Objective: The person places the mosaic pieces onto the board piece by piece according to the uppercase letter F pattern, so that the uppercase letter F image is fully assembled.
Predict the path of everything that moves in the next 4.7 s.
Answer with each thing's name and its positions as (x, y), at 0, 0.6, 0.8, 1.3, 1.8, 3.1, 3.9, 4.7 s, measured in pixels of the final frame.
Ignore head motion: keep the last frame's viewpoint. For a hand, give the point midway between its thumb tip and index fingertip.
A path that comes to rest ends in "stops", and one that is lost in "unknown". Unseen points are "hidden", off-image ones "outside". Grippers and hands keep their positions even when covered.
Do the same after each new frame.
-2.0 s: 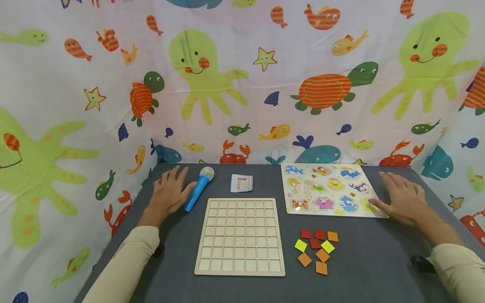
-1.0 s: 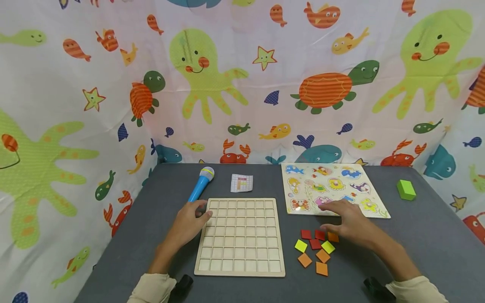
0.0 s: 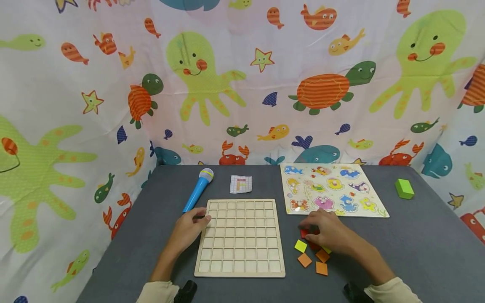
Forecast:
red square tile: (304, 233) (305, 233) (304, 232) (294, 226) (275, 219) (242, 213) (232, 213) (231, 213)
right hand: (302, 232) (303, 234) (303, 234) (293, 226) (275, 219) (243, 213) (233, 212) (232, 212)

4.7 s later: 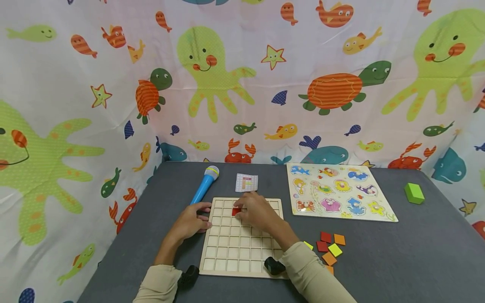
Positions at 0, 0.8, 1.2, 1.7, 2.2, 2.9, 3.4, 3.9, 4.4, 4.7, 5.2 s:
red square tile: (326, 237) (326, 237) (326, 237) (326, 237) (326, 237) (326, 237) (324, 234) (323, 233) (318, 226) (310, 223) (293, 219)
right hand: (237, 211) (248, 214) (263, 215) (284, 219) (305, 220) (323, 230) (324, 231) (323, 232) (317, 226) (309, 223) (293, 219)

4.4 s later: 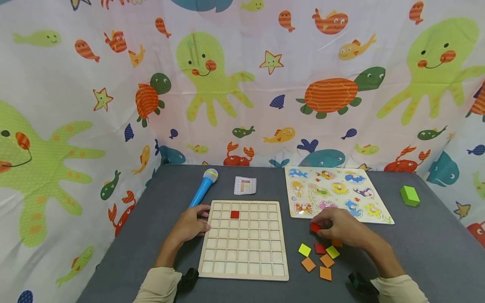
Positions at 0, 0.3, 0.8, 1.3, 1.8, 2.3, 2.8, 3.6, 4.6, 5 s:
red square tile: (315, 228) (308, 225) (291, 221) (273, 218) (257, 217) (249, 215) (246, 216) stops
right hand: (315, 228) (307, 225) (291, 221) (273, 219) (258, 217) (251, 214) (247, 215) (246, 214) (260, 215) (272, 217)

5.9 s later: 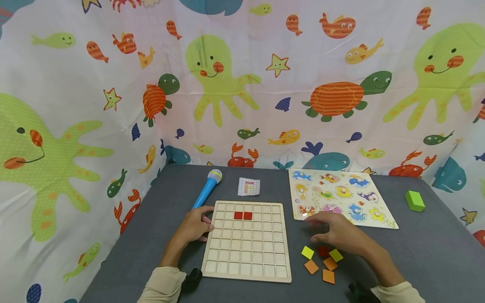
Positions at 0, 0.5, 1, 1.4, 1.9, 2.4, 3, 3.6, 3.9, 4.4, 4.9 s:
red square tile: (323, 252) (323, 252) (323, 252) (319, 246) (318, 243) (313, 240) (306, 235) (291, 229) (283, 227) (273, 222) (264, 220)
right hand: (308, 231) (316, 239) (318, 245) (316, 242) (317, 243) (312, 240) (304, 235) (290, 228) (283, 226) (273, 222) (264, 220)

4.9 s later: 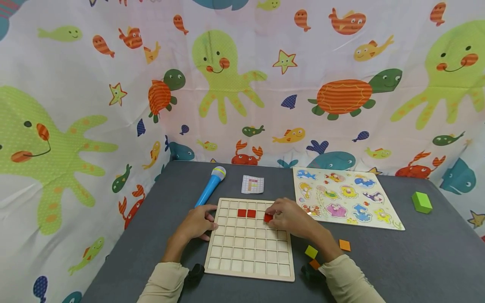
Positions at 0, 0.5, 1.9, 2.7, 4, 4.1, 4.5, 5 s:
right hand: (268, 218) (263, 215) (267, 213) (298, 219) (338, 237) (340, 238) (343, 242) (341, 242)

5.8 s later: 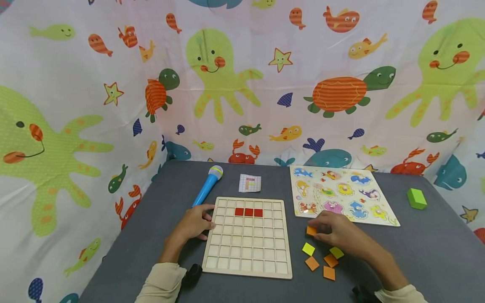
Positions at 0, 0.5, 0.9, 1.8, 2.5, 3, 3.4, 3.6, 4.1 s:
orange square tile: (311, 231) (294, 229) (285, 226) (259, 224) (246, 222) (241, 221) stops
right hand: (310, 231) (293, 228) (284, 225) (259, 224) (247, 221) (242, 220) (242, 219) (241, 219) (247, 218)

